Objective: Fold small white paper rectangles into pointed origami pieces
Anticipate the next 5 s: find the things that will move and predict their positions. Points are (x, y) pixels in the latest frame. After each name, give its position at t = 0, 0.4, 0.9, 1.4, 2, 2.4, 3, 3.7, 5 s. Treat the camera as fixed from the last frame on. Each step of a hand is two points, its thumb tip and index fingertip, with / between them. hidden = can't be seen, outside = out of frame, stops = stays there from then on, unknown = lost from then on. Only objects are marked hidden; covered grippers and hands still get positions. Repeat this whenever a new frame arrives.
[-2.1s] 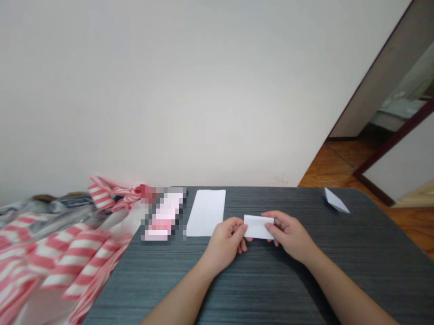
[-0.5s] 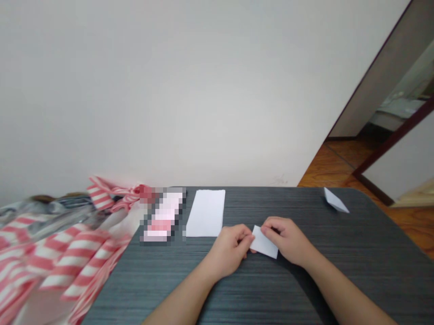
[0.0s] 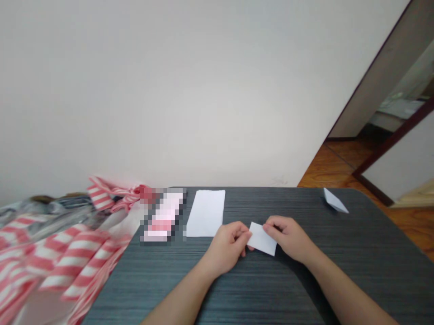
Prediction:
white folded paper: (262, 238) (260, 235) (260, 232) (258, 243) (260, 243) (257, 245) (261, 237) (256, 233) (259, 233)
right hand: (264, 226)/(269, 237) (267, 225)/(271, 236) (269, 220)/(275, 235) (265, 227)/(272, 239) (265, 226)/(269, 238) (261, 230)/(266, 241) (266, 223)/(271, 235) (261, 248)/(261, 237) (263, 225)/(264, 233)

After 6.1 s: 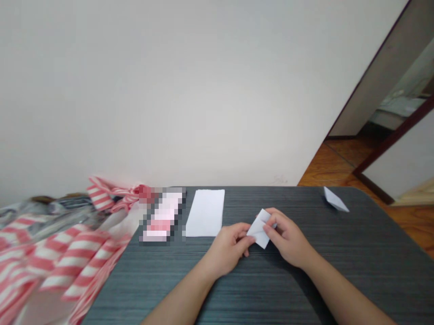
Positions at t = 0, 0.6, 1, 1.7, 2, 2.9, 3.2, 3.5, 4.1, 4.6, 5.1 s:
left hand: (255, 238)/(258, 239) (253, 235)/(257, 246) (253, 234)/(258, 249) (253, 233)/(253, 246) (252, 233)/(253, 245) (251, 230)/(251, 244) (251, 230)/(251, 246) (251, 230)/(251, 247) (251, 229)/(249, 244) (251, 229)/(250, 244) (257, 236)/(256, 247)
right hand: (266, 227)/(269, 234) (266, 226)/(270, 233) (266, 225)/(270, 233) (263, 229)/(267, 235) (262, 229)/(265, 235) (260, 229)/(265, 213) (254, 233)/(254, 233) (255, 230)/(253, 232) (260, 224)/(267, 241) (256, 231)/(256, 233) (254, 236)/(253, 242)

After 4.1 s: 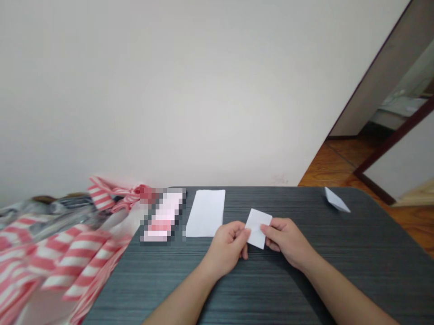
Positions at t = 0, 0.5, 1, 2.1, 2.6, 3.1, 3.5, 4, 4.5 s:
left hand: (251, 229)/(249, 244) (251, 229)/(249, 244) (257, 236)/(256, 247) (252, 230)/(252, 238) (254, 232)/(253, 242) (254, 232)/(253, 243) (253, 231)/(251, 239) (252, 230)/(250, 228) (248, 226)/(250, 226)
right hand: (260, 224)/(267, 240) (256, 231)/(255, 233) (254, 236)/(253, 242) (262, 225)/(261, 231) (262, 225)/(264, 237) (261, 225)/(268, 238) (260, 227)/(258, 231) (260, 229)/(259, 232) (265, 229)/(258, 229)

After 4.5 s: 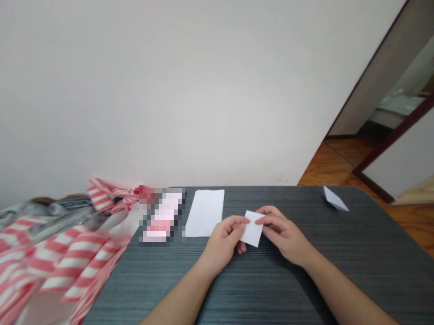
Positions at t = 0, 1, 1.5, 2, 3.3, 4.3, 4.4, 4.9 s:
white folded paper: (253, 228) (258, 235) (257, 237) (257, 236) (257, 236) (256, 243) (257, 241) (260, 240)
left hand: (247, 225)/(249, 225) (251, 227)/(252, 239) (248, 225)/(250, 235) (249, 225)/(250, 234) (248, 226)/(250, 234) (253, 234)/(253, 240) (252, 232)/(252, 237) (248, 228)/(250, 241)
right hand: (264, 228)/(257, 228) (260, 230)/(251, 228) (263, 232)/(250, 233) (264, 232)/(249, 231) (262, 227)/(262, 240) (257, 234)/(257, 244) (258, 232)/(258, 241) (261, 231)/(261, 241)

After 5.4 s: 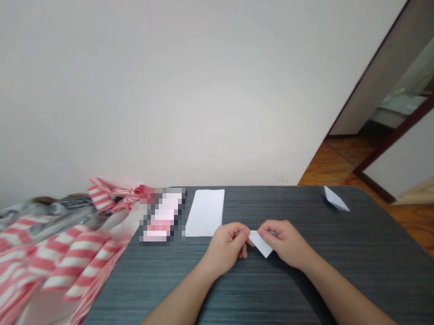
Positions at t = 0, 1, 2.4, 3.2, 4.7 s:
white folded paper: (262, 242) (261, 236) (257, 230) (256, 240) (255, 236)
left hand: (251, 230)/(252, 243) (247, 224)/(249, 236) (247, 224)/(251, 221) (252, 232)/(250, 235) (255, 235)/(252, 233)
right hand: (260, 232)/(261, 242) (264, 226)/(268, 242) (262, 229)/(257, 232) (258, 235)/(256, 237) (258, 231)/(263, 242)

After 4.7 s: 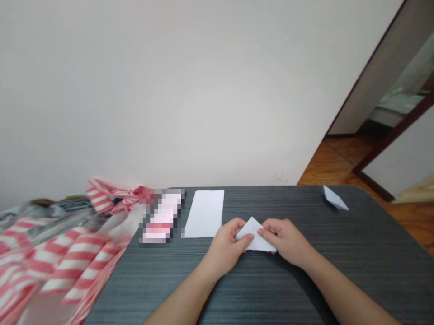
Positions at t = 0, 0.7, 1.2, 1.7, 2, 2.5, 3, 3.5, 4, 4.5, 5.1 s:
white folded paper: (255, 237) (253, 236) (250, 237) (249, 236) (251, 239) (255, 233) (254, 234) (258, 228) (256, 231) (254, 233) (252, 236)
right hand: (258, 231)/(263, 242) (259, 233)/(261, 242) (260, 245)/(256, 230) (261, 244)/(262, 247) (262, 237)/(262, 244) (264, 227)/(263, 232) (262, 233)/(260, 221) (265, 226)/(262, 223) (263, 228)/(260, 225) (260, 232)/(257, 230) (257, 239)/(259, 241)

